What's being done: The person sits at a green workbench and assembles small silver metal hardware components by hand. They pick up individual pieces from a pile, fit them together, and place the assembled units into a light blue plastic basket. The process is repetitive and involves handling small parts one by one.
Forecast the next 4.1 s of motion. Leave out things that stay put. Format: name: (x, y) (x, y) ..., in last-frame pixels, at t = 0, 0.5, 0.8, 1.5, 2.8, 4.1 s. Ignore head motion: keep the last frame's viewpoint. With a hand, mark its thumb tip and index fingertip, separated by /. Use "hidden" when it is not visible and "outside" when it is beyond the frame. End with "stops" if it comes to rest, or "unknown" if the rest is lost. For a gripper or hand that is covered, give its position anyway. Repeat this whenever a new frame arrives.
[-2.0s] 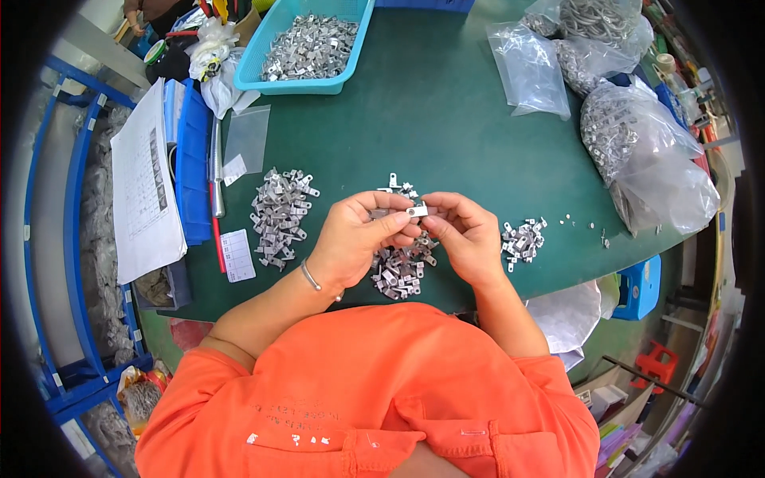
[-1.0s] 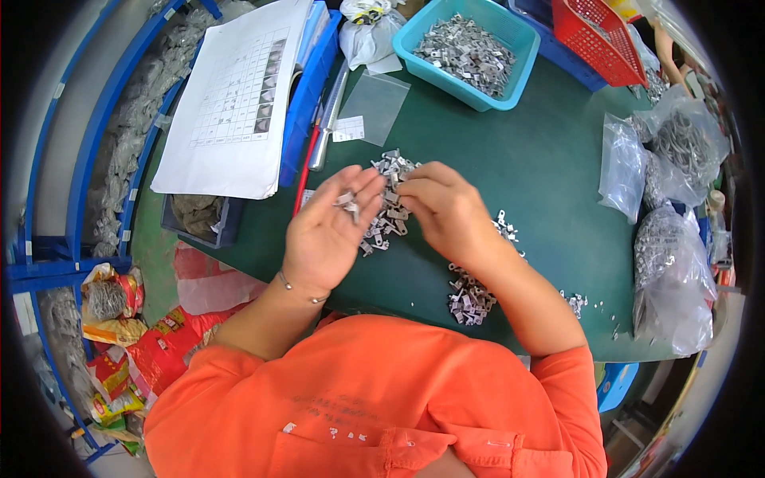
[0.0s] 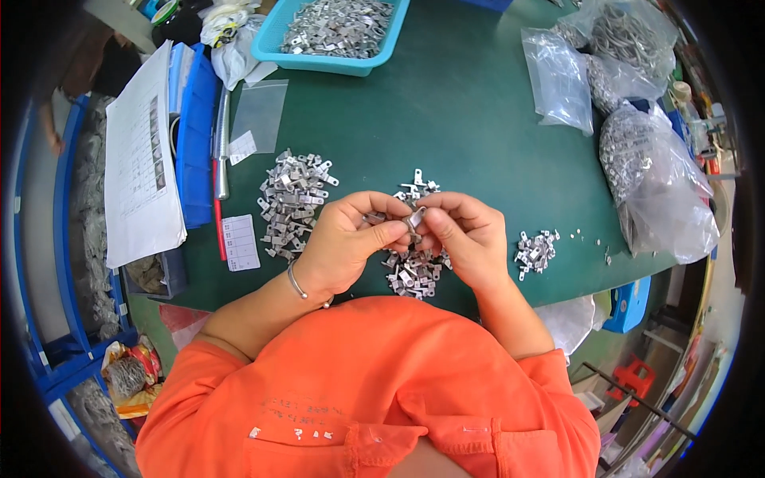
silver metal bracket: (415, 220) (305, 178) hidden hidden hidden hidden
silver metal bracket: (375, 219) (339, 244) (340, 239) (413, 225) hidden hidden
left hand: (397, 223)/(403, 209) (346, 251)/(364, 230) (345, 240)/(362, 208) (392, 223)/(401, 219) (370, 199)/(373, 194) (429, 210)/(438, 205)
right hand: (433, 214)/(424, 206) (325, 180)/(312, 177) (348, 196)/(328, 191) (426, 210)/(418, 218) (463, 244)/(458, 244) (450, 403)/(434, 414)

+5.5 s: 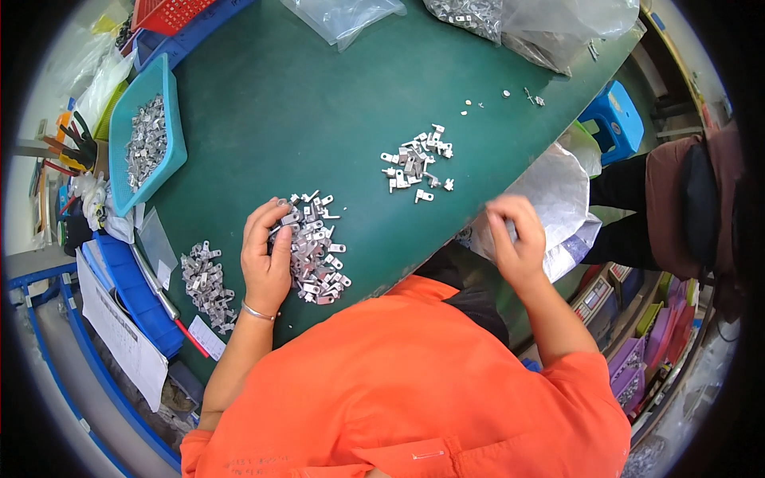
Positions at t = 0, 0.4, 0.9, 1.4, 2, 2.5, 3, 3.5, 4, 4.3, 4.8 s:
silver metal bracket: (423, 196) (423, 196) (428, 193) (393, 235) stops
silver metal bracket: (448, 184) (448, 184) (437, 189) (426, 194) (407, 213) (407, 213) (407, 213) (407, 213) (407, 213) hidden hidden
silver metal bracket: hidden hidden hidden (434, 177) (434, 177) (437, 188) (422, 212) (422, 212) hidden hidden hidden
right hand: (487, 221)/(488, 213) (459, 203)/(462, 195) (439, 195)/(431, 181) (431, 211)/(434, 202) (441, 196)/(444, 188) (443, 200)/(449, 192) (425, 185)/(427, 182) (441, 195)/(442, 194) (423, 183)/(421, 183) (408, 210)/(409, 209) (415, 186)/(418, 183)

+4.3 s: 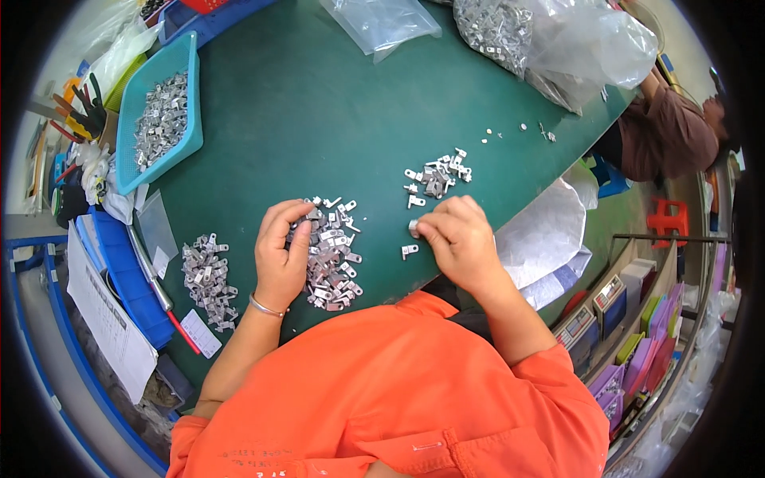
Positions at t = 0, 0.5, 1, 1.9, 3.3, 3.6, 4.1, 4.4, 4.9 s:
right hand: (423, 226)/(425, 225) (432, 204)/(436, 202) (414, 211)/(416, 206) (441, 190)/(431, 180) (462, 194)/(459, 190) (450, 198)/(451, 190) (447, 195)/(445, 186) (451, 175)/(448, 168) (443, 184)/(441, 181)

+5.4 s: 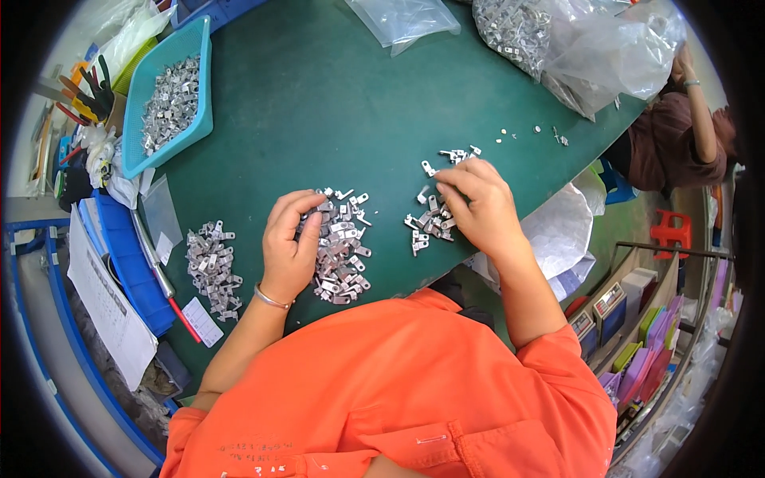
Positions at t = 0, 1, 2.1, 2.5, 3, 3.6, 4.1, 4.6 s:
right hand: (445, 186)/(442, 175) (462, 157)/(461, 151) (477, 173)/(470, 172) (465, 155)/(463, 149) (461, 195)/(458, 186) (485, 186)/(478, 185) (481, 175)/(477, 166) (481, 157)/(479, 149)

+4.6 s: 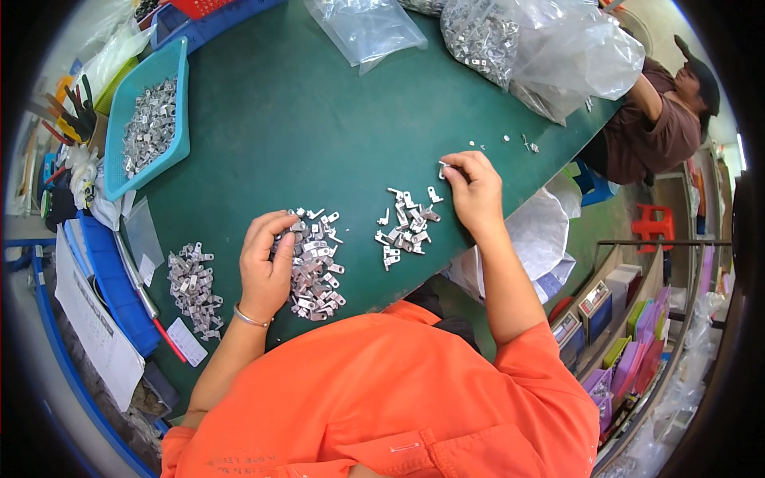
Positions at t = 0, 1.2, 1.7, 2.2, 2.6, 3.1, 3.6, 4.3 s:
large pile of silver metal brackets: (314, 265) (314, 265) (314, 265) (314, 265) (314, 265) (314, 265) (303, 253) (342, 191)
small pile of silver metal brackets: (408, 225) (392, 213) (406, 201) (423, 191) (494, 186) (494, 229) hidden hidden
left hand: (288, 235)/(292, 221) (290, 237)/(292, 224) (294, 234)/(297, 222) (286, 234)/(290, 220) (270, 232)/(275, 220) (262, 230)/(268, 218) (250, 241)/(264, 213) (321, 239)/(324, 227)
right hand: (450, 170)/(447, 162) (377, 224)/(374, 209) (388, 208)/(385, 195) (402, 197)/(406, 190) (499, 156)/(495, 151) (517, 213)/(516, 209) (318, 316)/(285, 277) (352, 244)/(333, 202)

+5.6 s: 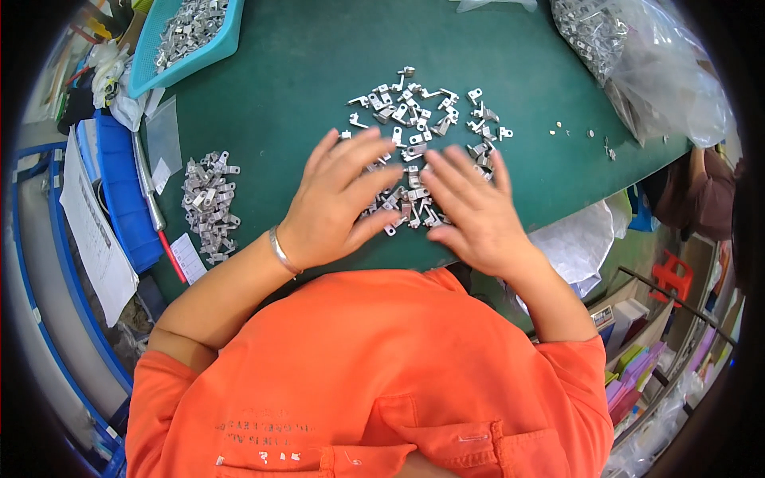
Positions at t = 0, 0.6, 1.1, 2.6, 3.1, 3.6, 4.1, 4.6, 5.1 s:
large pile of silver metal brackets: (418, 153) (409, 172) (406, 162) (426, 110) (418, 109) (423, 105) (413, 100) (403, 101) (385, 105)
left hand: (386, 207)/(396, 174) (393, 138)/(401, 117) (356, 212)/(333, 99) (392, 68)/(403, 42) (347, 62)/(378, 50) (369, 75)/(400, 56) (367, 75)/(392, 61) (361, 75)/(385, 59) (357, 72)/(382, 58)
right hand: (429, 233)/(428, 176) (440, 169)/(438, 126) (471, 194)/(503, 94) (450, 76)/(426, 56) (479, 77)/(444, 55) (482, 53)/(472, 35) (505, 42)/(497, 19) (483, 56)/(476, 34) (427, 59)/(416, 33)

